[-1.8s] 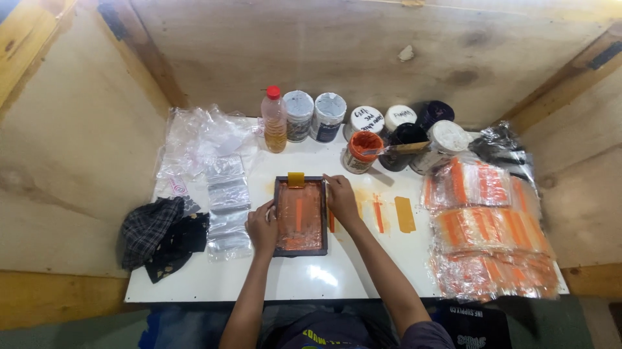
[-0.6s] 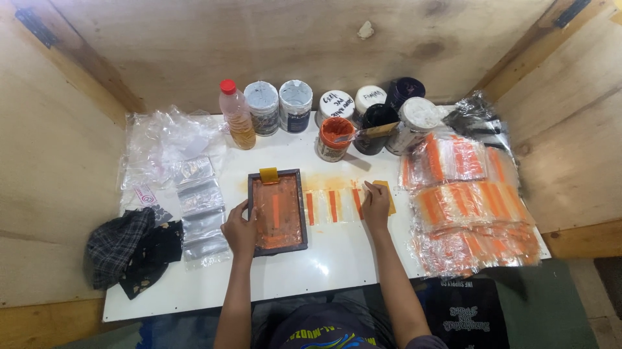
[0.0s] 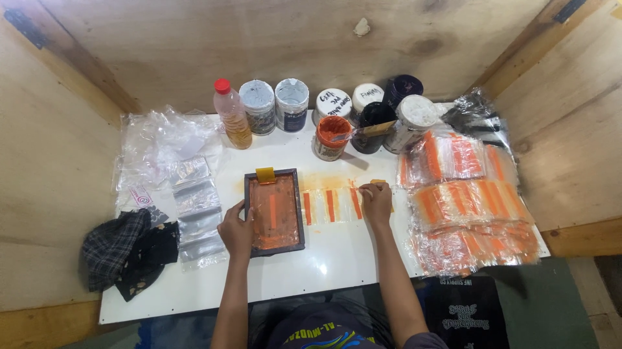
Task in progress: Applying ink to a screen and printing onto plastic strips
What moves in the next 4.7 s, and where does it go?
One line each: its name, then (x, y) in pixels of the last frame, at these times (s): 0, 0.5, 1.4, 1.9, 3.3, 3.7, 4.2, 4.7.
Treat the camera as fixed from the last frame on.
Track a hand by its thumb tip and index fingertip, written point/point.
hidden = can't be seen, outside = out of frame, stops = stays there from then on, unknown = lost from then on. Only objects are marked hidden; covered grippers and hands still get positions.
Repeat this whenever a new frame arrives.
dark-framed printing screen with orange ink: (274, 211) (273, 212) (240, 214) stops
small yellow squeegee: (265, 174) (265, 174) (226, 177) stops
plastic strip printed with orange stripes: (323, 206) (325, 206) (330, 205) (335, 204) (341, 187) (343, 187) (368, 194) (438, 198)
left hand: (252, 210)/(244, 203) (252, 208)/(244, 205) (216, 214)/(208, 211) (248, 197)/(239, 193) (289, 178)/(285, 174) (289, 175)/(290, 174) (313, 193)/(315, 185) (370, 196)/(369, 179)
right hand: (361, 188)/(362, 189) (368, 187)/(368, 189) (384, 189)/(385, 187) (390, 191)/(389, 184) (388, 193)/(392, 185) (389, 194)/(396, 184) (418, 194)/(418, 190) (502, 187)/(513, 178)

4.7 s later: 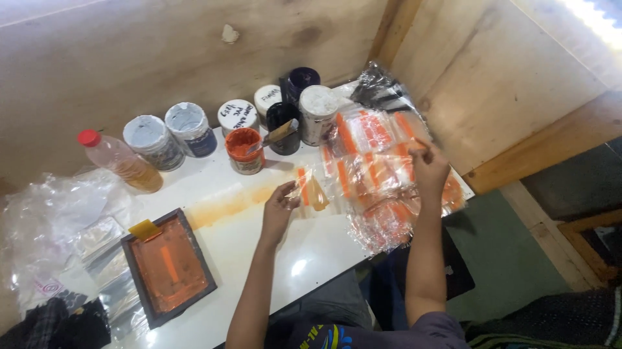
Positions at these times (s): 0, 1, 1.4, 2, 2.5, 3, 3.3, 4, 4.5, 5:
dark-framed printing screen with orange ink: (168, 268) (168, 268) (168, 268) (168, 268) (167, 265) (193, 252) (249, 231) (304, 192) stops
small yellow squeegee: (145, 230) (145, 230) (145, 230) (145, 230) (145, 230) (168, 215) (226, 195) (289, 161) stops
plastic strip printed with orange stripes: (356, 181) (398, 167) (395, 171) (388, 174) (388, 174) hidden hidden hidden hidden hidden
clear plastic strip: hidden hidden hidden hidden hidden hidden hidden hidden (120, 272) (118, 285)
left hand: (299, 198)/(293, 181) (357, 201)/(346, 181) (360, 199)/(349, 183) (289, 204)/(284, 193) (142, 278)/(138, 276) (167, 270)/(154, 260) (227, 242)/(215, 234) (287, 209)/(278, 196) (126, 289)/(91, 300) (98, 301)/(92, 305)
right hand: (410, 151)/(416, 140) (437, 138)/(444, 126) (429, 150)/(433, 140) (432, 139)/(430, 129) (325, 176)/(322, 167) (322, 184)/(319, 176) (328, 183)/(324, 174) (326, 188)/(321, 178) (329, 185)/(322, 177) (332, 184)/(327, 174)

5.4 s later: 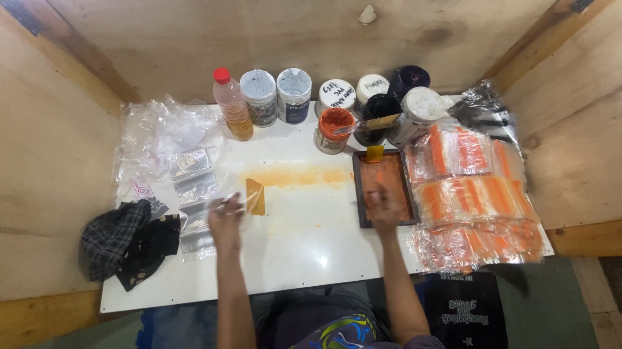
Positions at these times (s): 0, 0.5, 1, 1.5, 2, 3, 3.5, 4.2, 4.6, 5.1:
dark-framed printing screen with orange ink: (384, 188) (384, 188) (384, 188) (384, 188) (384, 188) (382, 189) (380, 192) (341, 199) stops
small yellow squeegee: (375, 153) (375, 153) (375, 153) (375, 153) (375, 153) (375, 153) (375, 155) (334, 162) stops
clear plastic strip: (236, 202) (290, 215) (291, 201) (294, 201) (296, 202) (289, 202) stops
left hand: (238, 199)/(227, 201) (285, 199)/(280, 193) (236, 196)/(231, 191) (242, 210)/(243, 194) (282, 201)/(276, 188) (361, 200)/(353, 186) (362, 203)/(352, 184) (322, 209)/(312, 192) (323, 211)/(315, 192) (320, 229)/(318, 199)
right hand: (374, 192)/(374, 183) (306, 207)/(314, 185) (336, 194)/(358, 174) (345, 199)/(352, 172) (324, 203)/(322, 183) (400, 188)/(408, 169) (403, 192)/(413, 174) (366, 199)/(371, 181) (366, 200)/(369, 182) (342, 174)/(335, 156)

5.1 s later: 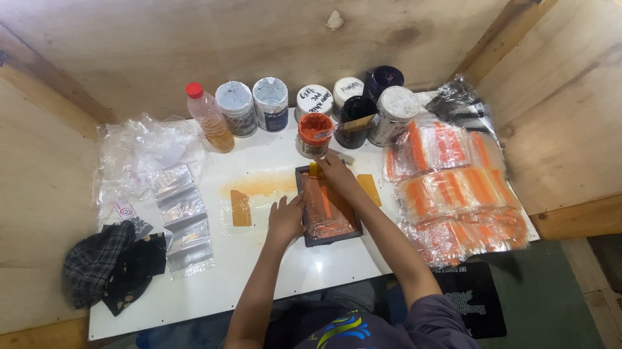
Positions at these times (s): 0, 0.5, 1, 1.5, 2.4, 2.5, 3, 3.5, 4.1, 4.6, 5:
small yellow squeegee: (316, 170) (323, 203) (329, 205) (309, 175) (328, 195) (325, 183) (315, 174) (325, 210) (317, 185) (308, 184) (315, 217)
right hand: (325, 177)/(317, 159) (329, 212)/(325, 206) (335, 211)/(331, 205) (321, 177)/(313, 173) (330, 203)/(326, 197) (330, 187)/(326, 181) (321, 178)/(314, 172) (327, 218)/(325, 211) (321, 189)/(317, 184) (310, 186)/(309, 182) (320, 222)/(314, 216)

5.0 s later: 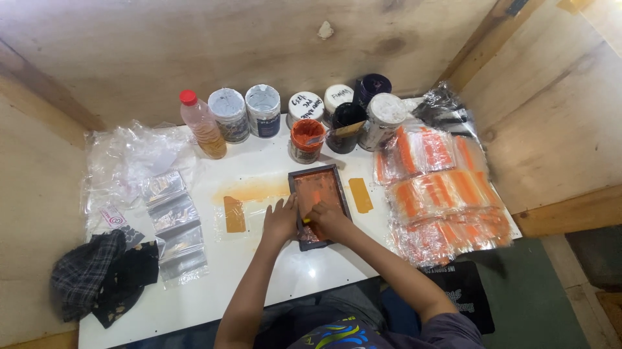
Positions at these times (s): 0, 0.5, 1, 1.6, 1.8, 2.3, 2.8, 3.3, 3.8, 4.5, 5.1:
small yellow squeegee: (308, 220) (326, 207) (316, 188) (324, 225) (320, 201) (307, 179) (317, 217) (317, 188) (307, 196) (321, 199) (321, 202)
right hand: (312, 225)/(307, 219) (330, 211)/(327, 208) (320, 193)/(318, 188) (334, 230)/(327, 225) (324, 215)/(317, 205) (311, 178)/(308, 177) (326, 223)/(318, 217) (319, 192)/(317, 186) (318, 218)/(308, 200) (324, 201)/(322, 198) (321, 208)/(320, 203)

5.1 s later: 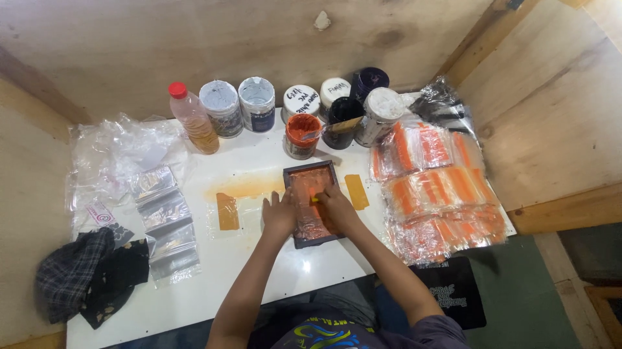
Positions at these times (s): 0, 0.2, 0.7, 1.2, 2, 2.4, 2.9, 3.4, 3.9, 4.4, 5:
small yellow squeegee: (317, 199) (319, 212) (318, 189) (299, 177) (318, 204) (310, 169) (315, 202) (318, 207) (301, 175) (312, 211) (311, 186)
left hand: (294, 234)/(291, 200) (294, 235)/(291, 200) (294, 230)/(292, 200) (290, 227)/(291, 199) (294, 234)/(291, 200) (293, 231)/(290, 200) (293, 232)/(291, 200) (294, 232)/(290, 200) (293, 234)/(290, 200) (295, 237)/(291, 201) (291, 210)/(291, 199)
right hand: (317, 205)/(317, 200) (321, 217)/(320, 211) (317, 192)/(317, 190) (307, 179)/(300, 177) (316, 211)/(315, 208) (308, 174)/(310, 167) (312, 211)/(313, 205) (319, 214)/(318, 206) (305, 178)/(302, 177) (314, 217)/(313, 211) (314, 189)/(310, 186)

